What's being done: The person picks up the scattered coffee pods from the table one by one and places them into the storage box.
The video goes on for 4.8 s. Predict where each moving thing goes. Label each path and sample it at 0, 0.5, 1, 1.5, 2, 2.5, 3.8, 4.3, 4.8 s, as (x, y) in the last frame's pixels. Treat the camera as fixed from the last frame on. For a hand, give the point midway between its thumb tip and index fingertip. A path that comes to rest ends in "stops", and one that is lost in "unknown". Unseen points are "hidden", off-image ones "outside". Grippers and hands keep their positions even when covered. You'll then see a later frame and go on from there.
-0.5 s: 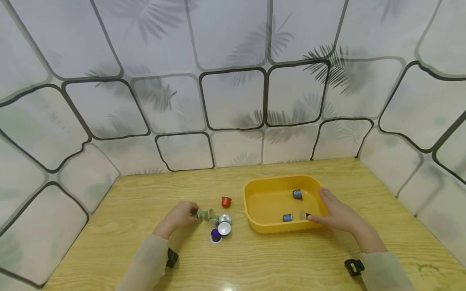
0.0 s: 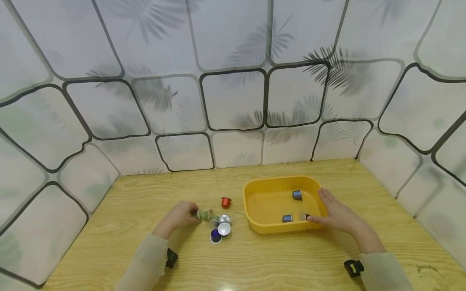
olive green coffee pod: (199, 213) (196, 211) (195, 205) (203, 201) (212, 198) (226, 195) (251, 199) (261, 203) (267, 207)
left hand: (199, 217) (198, 213) (199, 206) (205, 203) (214, 200) (229, 197) (253, 202) (262, 205) (269, 210)

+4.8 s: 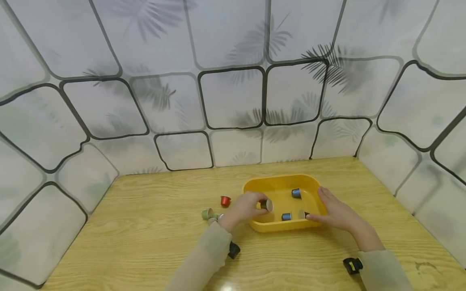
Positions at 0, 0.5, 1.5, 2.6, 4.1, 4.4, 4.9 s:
olive green coffee pod: (267, 205) (269, 209) (271, 213) stops
left hand: (268, 208) (271, 212) (272, 217) (272, 216) (275, 213) (276, 207) (271, 199)

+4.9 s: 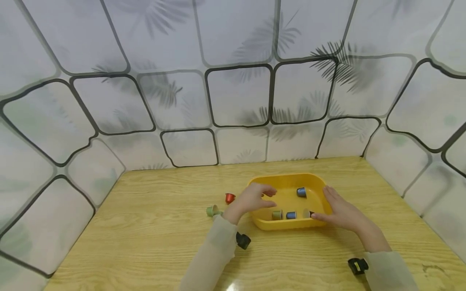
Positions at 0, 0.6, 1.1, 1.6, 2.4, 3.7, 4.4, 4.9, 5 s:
left hand: (276, 198) (265, 197) (250, 197) (236, 201) (228, 210) (221, 227) (221, 230) stops

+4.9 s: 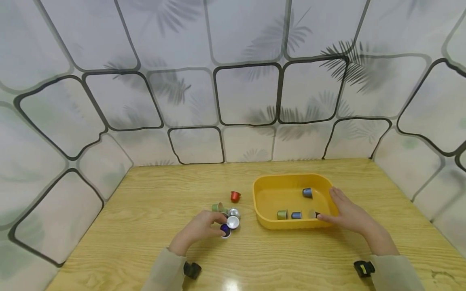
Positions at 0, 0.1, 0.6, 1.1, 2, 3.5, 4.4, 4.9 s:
dark purple coffee pod: (225, 230) (226, 230) (226, 230) (226, 230) (226, 231) (220, 223) (232, 218) (249, 211)
left hand: (227, 229) (228, 229) (228, 230) (229, 230) (228, 231) (224, 224) (233, 218) (250, 211)

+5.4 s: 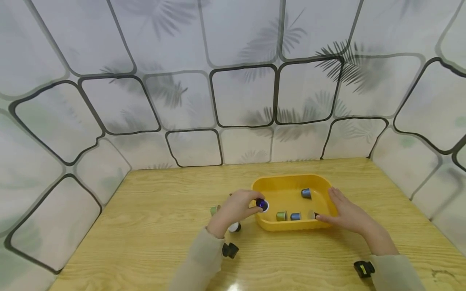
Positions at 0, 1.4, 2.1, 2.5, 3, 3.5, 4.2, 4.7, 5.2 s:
dark purple coffee pod: (262, 205) (270, 214) stops
left hand: (263, 205) (271, 214) (270, 215) (269, 215) (270, 215) (269, 215) (272, 216) (278, 207) (265, 202)

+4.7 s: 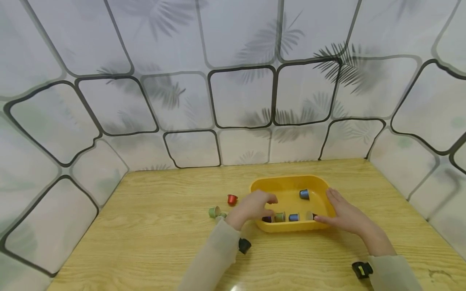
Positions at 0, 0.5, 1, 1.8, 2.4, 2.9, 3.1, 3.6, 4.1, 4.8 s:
left hand: (276, 208) (263, 204) (249, 205) (239, 216) (235, 220) (235, 221) (236, 222) stops

